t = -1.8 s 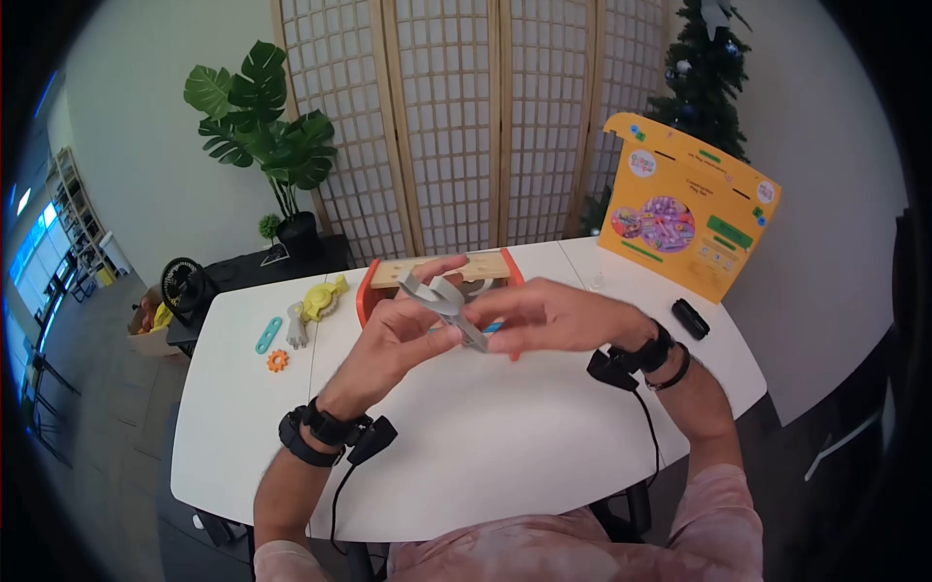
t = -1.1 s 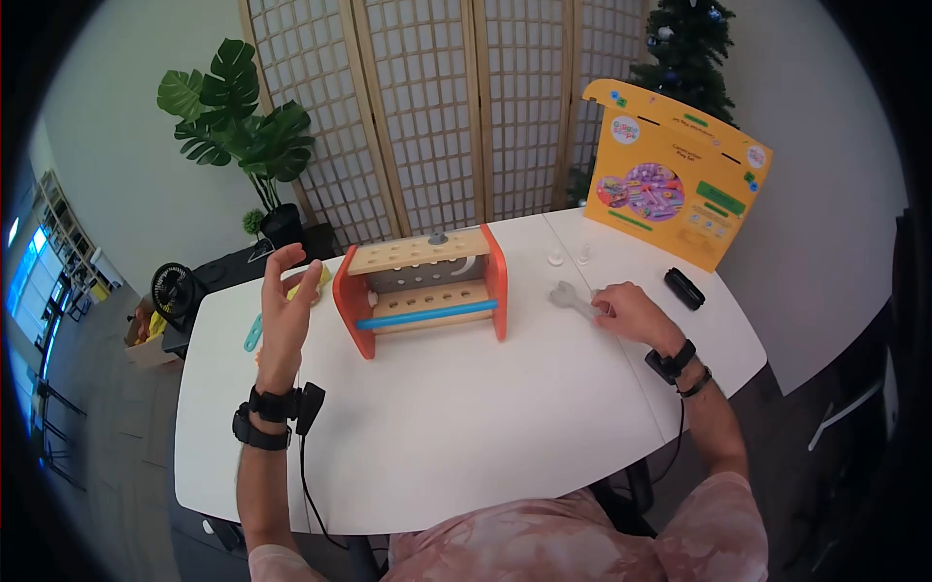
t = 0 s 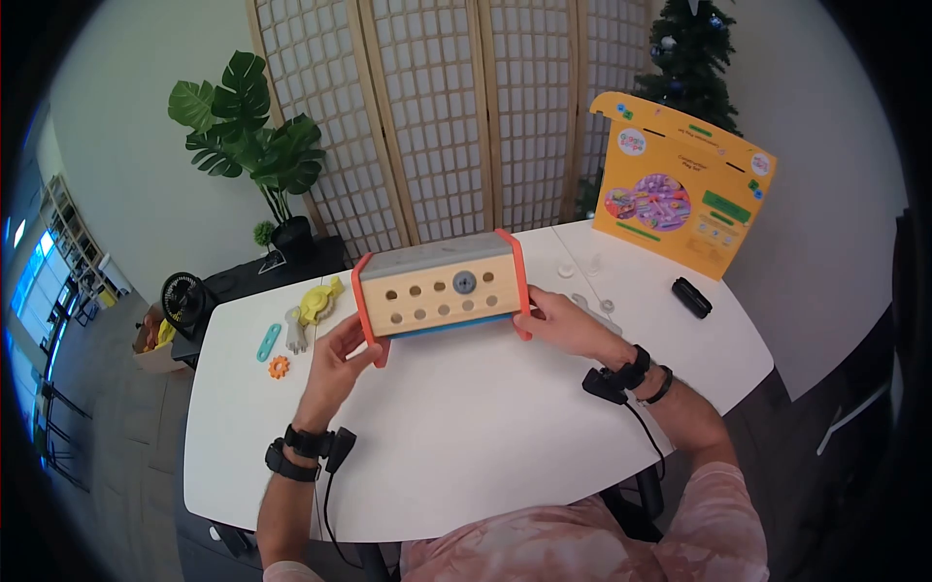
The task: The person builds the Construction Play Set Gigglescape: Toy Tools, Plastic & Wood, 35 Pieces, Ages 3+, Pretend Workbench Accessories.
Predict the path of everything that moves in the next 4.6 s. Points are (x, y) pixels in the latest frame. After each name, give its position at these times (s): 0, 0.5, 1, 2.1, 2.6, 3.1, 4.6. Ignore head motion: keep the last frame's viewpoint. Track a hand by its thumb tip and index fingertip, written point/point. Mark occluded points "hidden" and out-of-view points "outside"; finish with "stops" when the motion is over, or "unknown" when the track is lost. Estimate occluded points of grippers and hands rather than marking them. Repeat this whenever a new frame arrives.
orange gear: (278, 367) (278, 367) (278, 367) (277, 370) (357, 338) (425, 335) (426, 340)
white toy bolt: (596, 263) (596, 263) (596, 263) (582, 255) (495, 354) (436, 365) (430, 346)
left hand: (383, 347)/(374, 307) (394, 365)/(384, 341) (350, 358)/(345, 339) (280, 367)/(270, 359) (359, 337)/(351, 320) (414, 336)/(416, 322) (422, 363)/(413, 305)
right hand: (516, 318)/(507, 299) (525, 333)/(521, 306) (601, 258)/(603, 246) (579, 264)/(578, 245) (506, 375)/(484, 353) (448, 387)/(428, 369) (434, 362)/(422, 308)

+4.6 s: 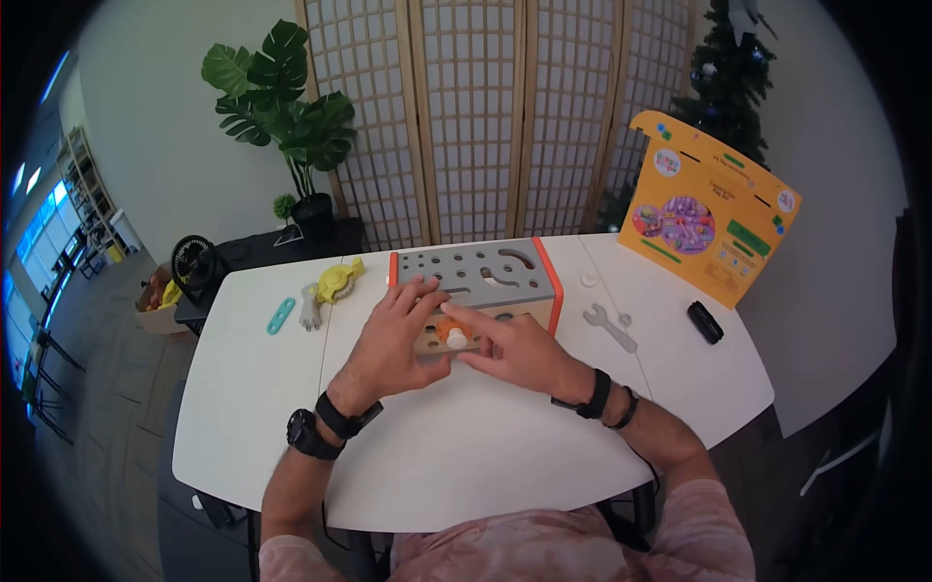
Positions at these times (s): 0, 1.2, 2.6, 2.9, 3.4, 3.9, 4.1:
right hand: (459, 355)/(453, 299) (482, 362)/(474, 330) (484, 366)/(498, 362) (486, 373)/(501, 369) (497, 374)/(513, 371) (506, 369)/(520, 369) (506, 370)/(522, 370)

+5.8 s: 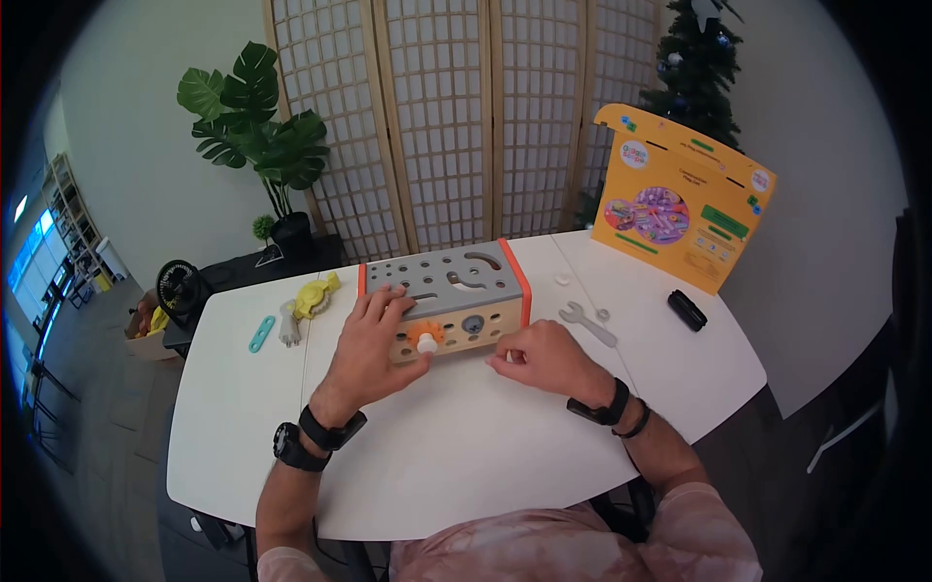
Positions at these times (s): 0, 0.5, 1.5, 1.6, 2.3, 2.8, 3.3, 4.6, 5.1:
white toy bolt: (562, 278) (562, 278) hidden hidden (491, 267) (501, 271) stops
left hand: (423, 351)/(409, 299) (415, 352)/(405, 288) (394, 341)/(365, 265) (395, 341)/(365, 265) unknown
right hand: (495, 360)/(508, 359) (604, 297)/(602, 287) (573, 285)/(557, 275) (576, 281)/(564, 276) (497, 275)/(499, 257) (503, 283)/(504, 262) (502, 274)/(504, 264) (494, 280)/(505, 263) (505, 279)/(506, 262)

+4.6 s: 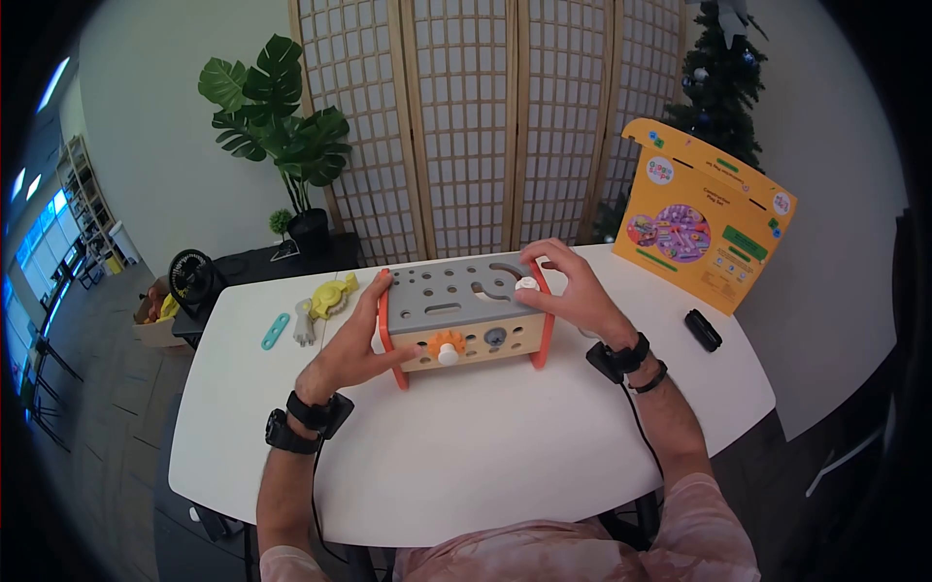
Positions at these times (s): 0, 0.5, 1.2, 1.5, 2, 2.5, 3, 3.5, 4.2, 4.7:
yellow and gray toy saw: (326, 301) (326, 301) (326, 301) (326, 301) (326, 301) (326, 301) (372, 239) (392, 250) (409, 247) (409, 247)
teal strip with holes: (275, 330) (275, 330) (275, 330) (275, 330) (275, 330) (275, 330) (275, 330) (275, 330) (286, 317) (294, 307)
right hand: (519, 294)/(531, 276) (530, 293)/(532, 275) (525, 302)/(532, 286) (525, 302)/(533, 287) (524, 328)/(515, 257) (524, 330)/(515, 259) (523, 332)/(517, 259) (524, 334)/(517, 259) (524, 328)/(509, 251) (517, 311)/(497, 241)

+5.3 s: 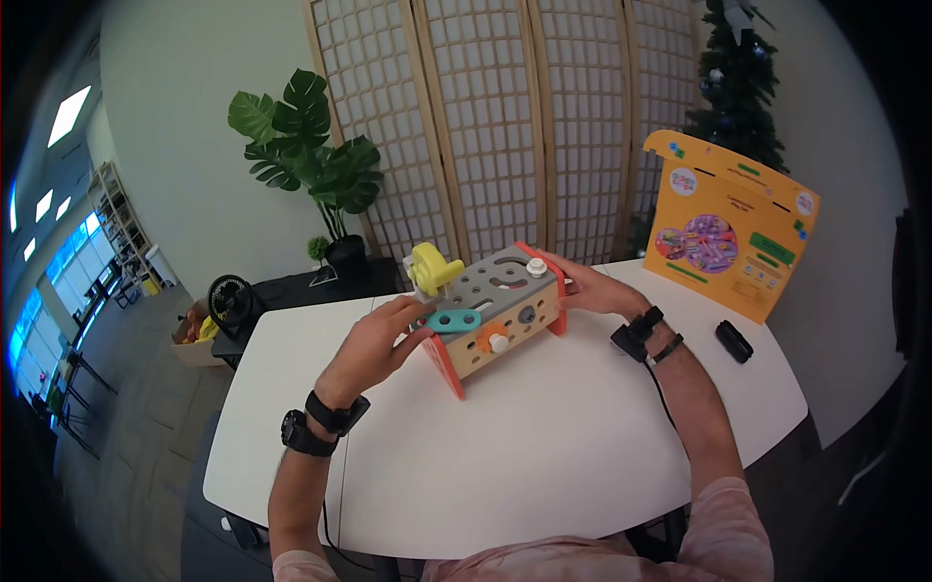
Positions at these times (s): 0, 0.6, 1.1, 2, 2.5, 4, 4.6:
gray toy wrench: (627, 351) (627, 351) (627, 351) (627, 351) (600, 352) (531, 338) (529, 337)
small gray nut: hidden hidden hidden (652, 346) (617, 353) (554, 349) (552, 343)
left hand: (429, 328)/(434, 306) (451, 339)/(446, 316) (456, 341)/(449, 317) (392, 357)/(385, 341) (392, 361)/(387, 351) stops
right hand: (555, 302)/(534, 246) (547, 290)/(525, 251) (539, 286)/(523, 257) (650, 334)/(648, 321) (615, 359)/(611, 355) (555, 352)/(550, 348) (551, 349)/(541, 340)

